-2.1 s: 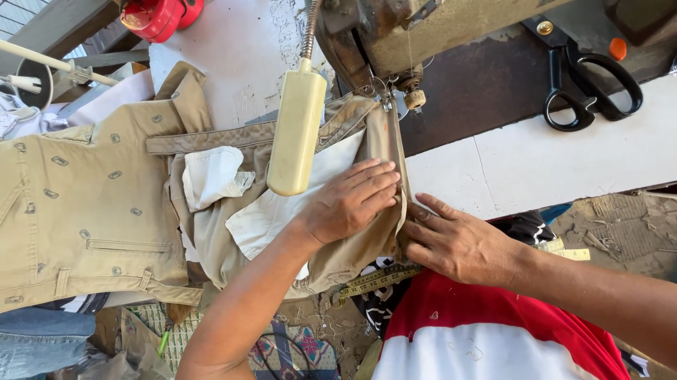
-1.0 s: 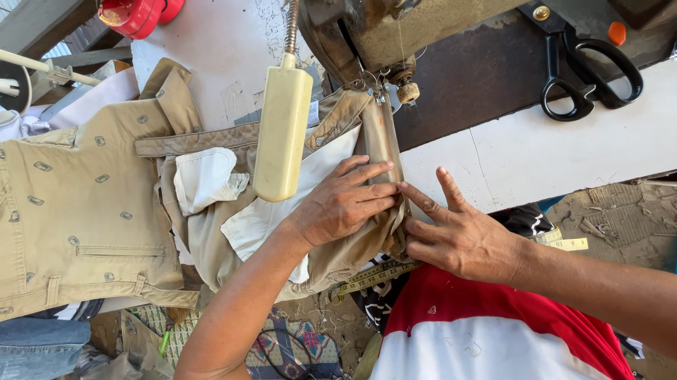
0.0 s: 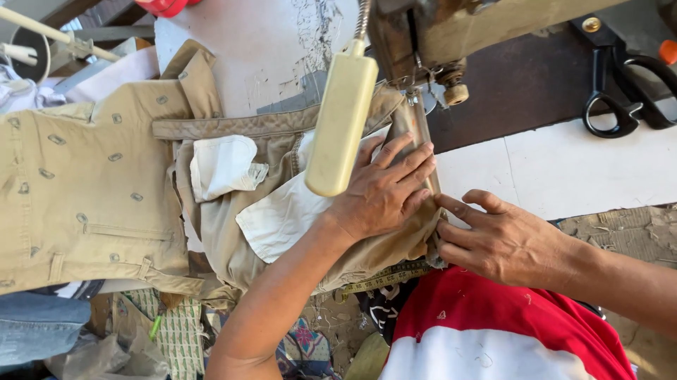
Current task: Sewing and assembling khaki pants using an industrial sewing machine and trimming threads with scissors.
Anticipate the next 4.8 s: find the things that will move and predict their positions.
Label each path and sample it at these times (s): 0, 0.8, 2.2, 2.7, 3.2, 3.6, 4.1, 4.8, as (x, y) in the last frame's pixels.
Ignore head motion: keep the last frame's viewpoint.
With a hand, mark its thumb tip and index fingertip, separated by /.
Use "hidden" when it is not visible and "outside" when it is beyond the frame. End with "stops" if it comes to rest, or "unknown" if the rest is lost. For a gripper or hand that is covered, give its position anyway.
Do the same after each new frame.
inside-out khaki pants with white pockets: (301, 198) (297, 197) (287, 170) (296, 185) (304, 181) stops
left hand: (426, 188)/(433, 160) (436, 178)/(428, 142) (351, 113)/(380, 111) (427, 221)/(423, 181) (424, 196)/(426, 192) (422, 206)/(427, 197) (419, 169)/(432, 162) (413, 167)/(406, 168)
right hand: (448, 236)/(449, 244) (431, 238)/(442, 245) (423, 187)/(426, 196) (433, 202)/(431, 202) (444, 209)/(438, 211) (442, 207)/(442, 215) (445, 202)/(443, 216) (446, 210)/(446, 217)

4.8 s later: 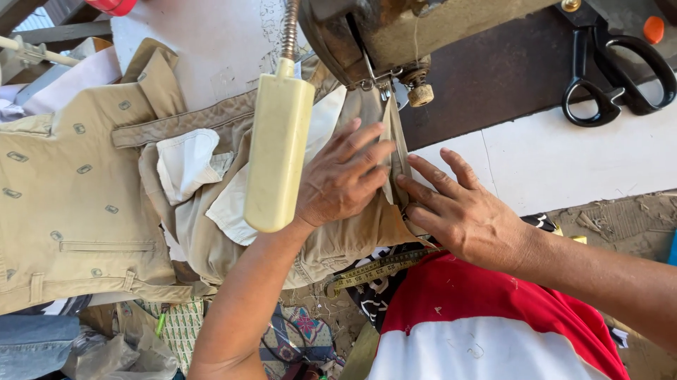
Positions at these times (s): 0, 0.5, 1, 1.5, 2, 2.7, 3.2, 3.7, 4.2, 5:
inside-out khaki pants with white pockets: (275, 188) (278, 191) (280, 194) (279, 187) (276, 185) (272, 185) (275, 184) (274, 179) (273, 174) (276, 158)
left hand: (387, 166)/(380, 167) (386, 171)/(374, 174) (395, 159)/(395, 160) (403, 196)/(403, 179) (407, 222)/(405, 200) (402, 224)/(410, 212) (371, 145)/(389, 135) (413, 204)/(409, 169) (385, 170)/(403, 139) (433, 218)/(404, 158)
right hand: (424, 209)/(423, 216) (419, 212)/(423, 212) (408, 216)/(396, 210) (412, 224)/(409, 214) (417, 223)/(408, 214) (407, 218)/(408, 218) (422, 222)/(411, 217) (423, 224)/(415, 217) (413, 203)/(406, 195) (415, 194)/(411, 164)

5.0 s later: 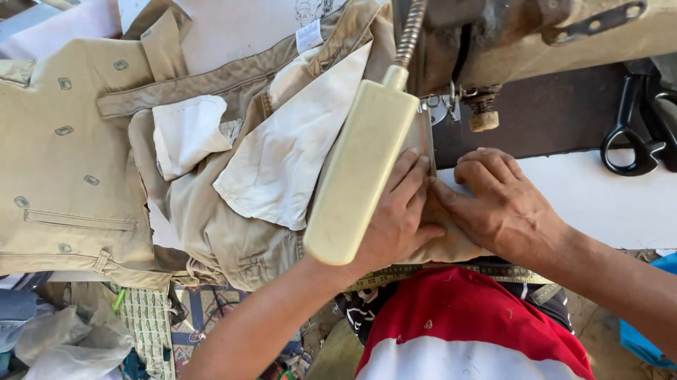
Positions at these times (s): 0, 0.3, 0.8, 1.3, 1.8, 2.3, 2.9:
left hand: (448, 238)/(427, 173) (425, 210)/(430, 181) (422, 203)/(433, 188) (419, 204)/(432, 191) (426, 209)/(435, 193) (429, 209)/(440, 199) (408, 192)/(434, 169)
right hand: (434, 212)/(436, 181) (451, 196)/(438, 182) (454, 205)/(441, 186) (456, 199)/(444, 187) (452, 197)/(443, 187) (454, 211)/(447, 193) (462, 172)/(442, 146)

